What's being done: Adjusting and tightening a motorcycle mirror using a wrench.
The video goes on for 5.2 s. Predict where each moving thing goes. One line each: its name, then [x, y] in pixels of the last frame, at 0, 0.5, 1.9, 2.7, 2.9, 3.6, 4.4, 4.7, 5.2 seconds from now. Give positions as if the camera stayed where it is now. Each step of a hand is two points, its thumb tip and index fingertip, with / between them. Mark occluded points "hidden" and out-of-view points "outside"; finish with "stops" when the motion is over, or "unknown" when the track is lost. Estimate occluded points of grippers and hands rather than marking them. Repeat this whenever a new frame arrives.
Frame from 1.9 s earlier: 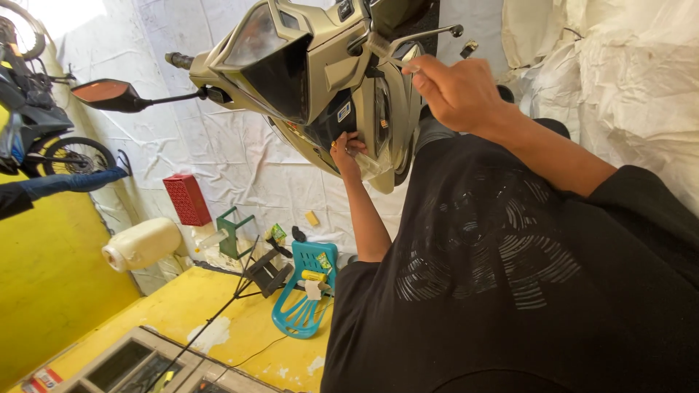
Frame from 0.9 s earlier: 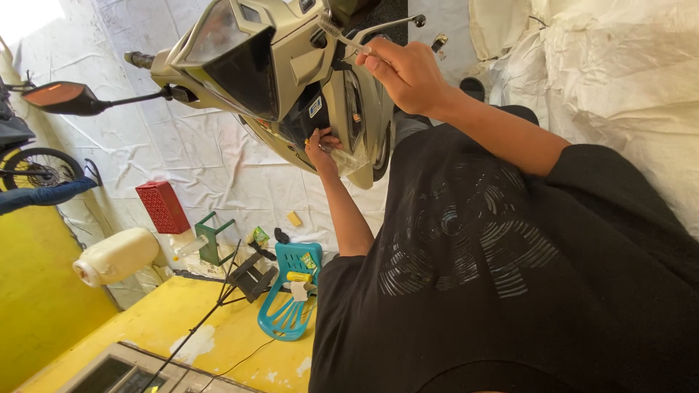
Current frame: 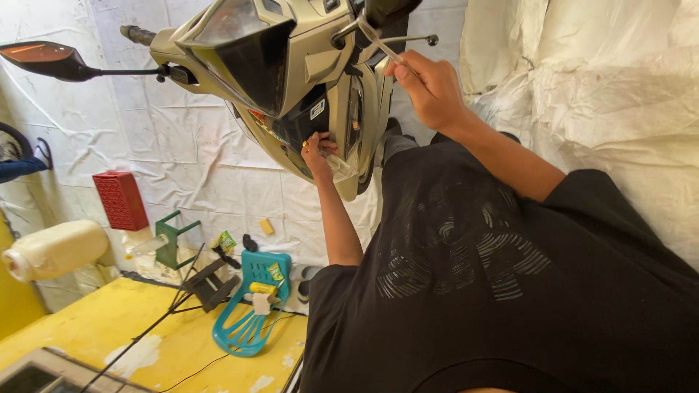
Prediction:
small clear spray bottle with gold top: [334, 163] [343, 163] [346, 172] [348, 174] [349, 176] [353, 176] [359, 176] stops
toothbrush: [383, 46] [405, 51] [405, 55] [383, 77] [393, 74] [383, 86] hidden hidden [416, 73]
left hand: [313, 135]/[325, 134] [325, 136]/[337, 135] [334, 145]/[347, 145] [336, 148]/[347, 147] [336, 148]/[347, 148] [345, 147]/[354, 147] [353, 148]/[362, 146] stops
right hand: [398, 69]/[386, 77] [415, 75]/[406, 82] [405, 81]/[395, 88] [386, 98]/[383, 105] [394, 99]/[388, 106] [380, 99]/[379, 106] [391, 97]/[390, 98] [397, 102]/[391, 101] [411, 100]/[405, 96]

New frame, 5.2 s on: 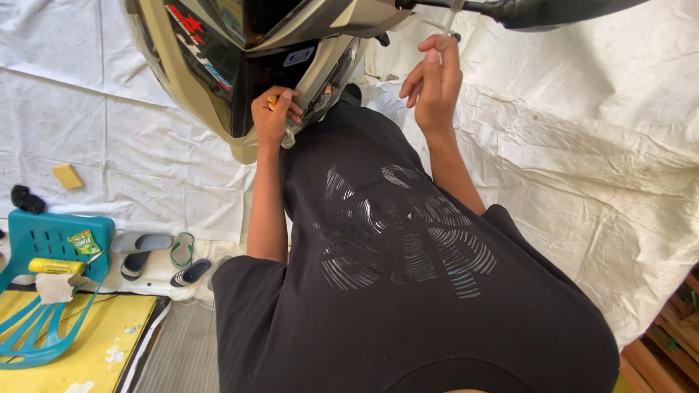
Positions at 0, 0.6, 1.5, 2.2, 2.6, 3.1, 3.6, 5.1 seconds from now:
toothbrush: [449, 24] [425, 28] [471, 23] [455, 23] [469, 25] [427, 22] [462, 24] [475, 34]
right hand: [435, 53]/[421, 46] [419, 42]/[408, 33] [455, 52]/[440, 46] [440, 54]/[425, 48] [455, 56]/[441, 49] [423, 42]/[408, 37] [447, 55]/[432, 46] [463, 58]/[448, 48]

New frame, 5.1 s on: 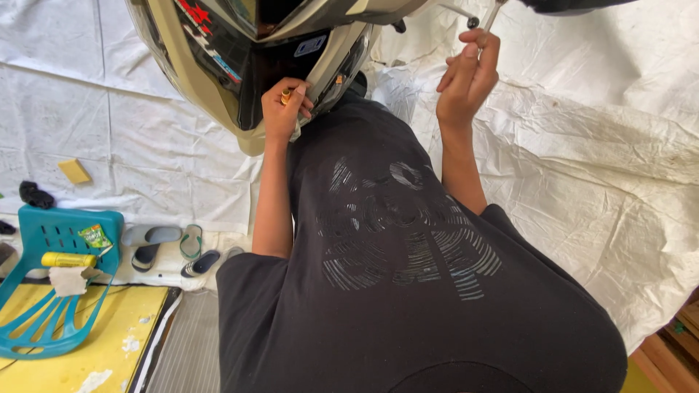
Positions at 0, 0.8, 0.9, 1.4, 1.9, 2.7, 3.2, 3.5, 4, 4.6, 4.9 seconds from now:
small clear spray bottle with gold top: [292, 116] [293, 119] [293, 119] [285, 120] [279, 120] [277, 121] [279, 114] [280, 110] [282, 108] [297, 118] [311, 129]
left hand: [301, 89]/[307, 87] [298, 86]/[304, 86] [295, 85]/[303, 83] [287, 85]/[293, 82] [283, 87]/[288, 85] [284, 90]/[287, 86] [293, 103]/[291, 90] [294, 103]/[293, 89] [296, 99]/[295, 84] [289, 76]/[298, 72] [287, 89]/[298, 82]
right hand: [476, 47]/[460, 37] [450, 40]/[437, 30] [424, 31]/[421, 7] [467, 36]/[456, 22] [436, 43]/[424, 40] [407, 42]/[394, 39] [446, 63]/[426, 70] [434, 54]/[422, 59] [450, 35]/[426, 42] [442, 20]/[418, 9] [475, 20]/[456, 10]

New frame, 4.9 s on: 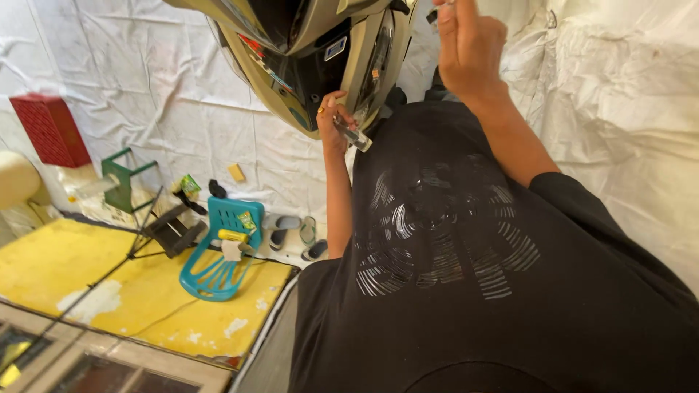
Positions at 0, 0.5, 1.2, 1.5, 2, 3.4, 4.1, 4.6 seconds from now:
small clear spray bottle with gold top: [352, 134] [388, 136] [385, 137] [369, 163] [364, 191] [324, 167] [366, 55] [397, 24]
toothbrush: hidden outside outside [391, 9] [352, 80] [326, 93] [374, 74] [410, 59]
left hand: [328, 99]/[343, 92] [341, 122]/[375, 116] [344, 126]/[382, 117] [333, 160]/[366, 143] [329, 186]/[357, 167] [279, 157]/[331, 147] [324, 4]/[382, 38] outside/[409, 13]
right hand: [446, 6]/outside [445, 4]/outside [427, 9]/[417, 11] [397, 23]/[386, 29] [366, 96]/[364, 100] [341, 107]/[348, 110] [388, 54]/[391, 50] [403, 82]/[394, 84]

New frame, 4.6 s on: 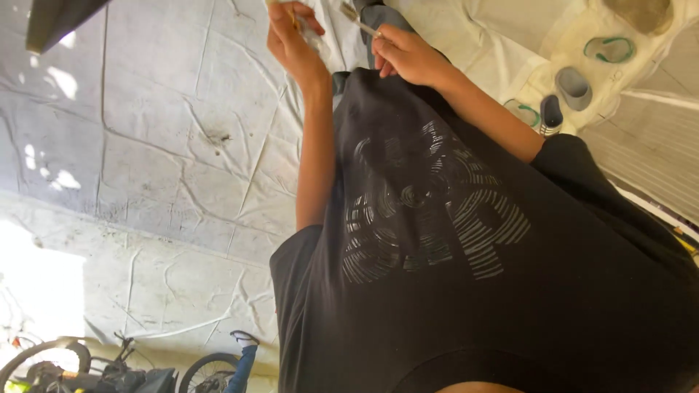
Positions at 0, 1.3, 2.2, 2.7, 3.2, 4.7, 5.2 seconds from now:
small clear spray bottle with gold top: [311, 36] [313, 58] [284, 42] [285, 43] [285, 42] [285, 45] [292, 47]
toothbrush: [362, 24] outside outside outside outside outside outside
left hand: [272, 10]/[308, 15] [272, 35]/[307, 41] [293, 37]/[287, 27] [295, 38]/[282, 28] [295, 37]/[281, 30] [286, 33]/[278, 37] [295, 34]/[285, 36]
right hand: [379, 44]/[377, 55] outside outside outside outside outside outside

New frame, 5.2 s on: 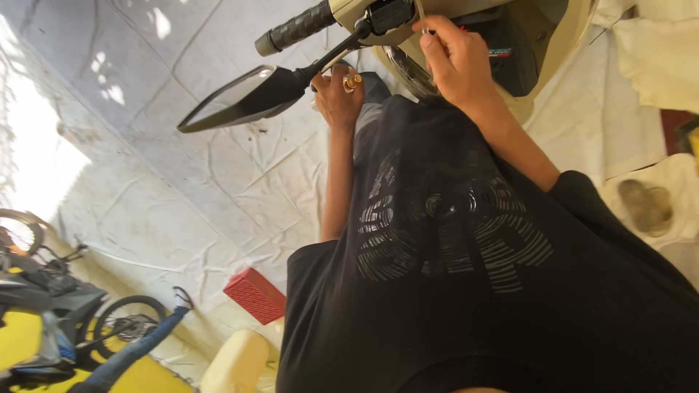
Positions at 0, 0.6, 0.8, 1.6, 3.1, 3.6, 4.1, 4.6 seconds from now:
toothbrush: [422, 16] [429, 18] [429, 24] [425, 16] [401, 18] [382, 7] [390, 13] [391, 29]
left hand: [355, 74]/[346, 72] [352, 68]/[348, 69] [360, 72]/[351, 69] [367, 65]/[360, 60] [363, 64]/[354, 65] [362, 59]/[351, 63] [370, 61]/[356, 60] [366, 63]/[354, 61]
right hand: [425, 37]/[414, 30] [426, 51]/[418, 39] [427, 45]/[419, 39] [441, 49]/[432, 28] [435, 41]/[409, 17] [421, 24]/[392, 7] [422, 33]/[393, 16] [428, 50]/[401, 31]

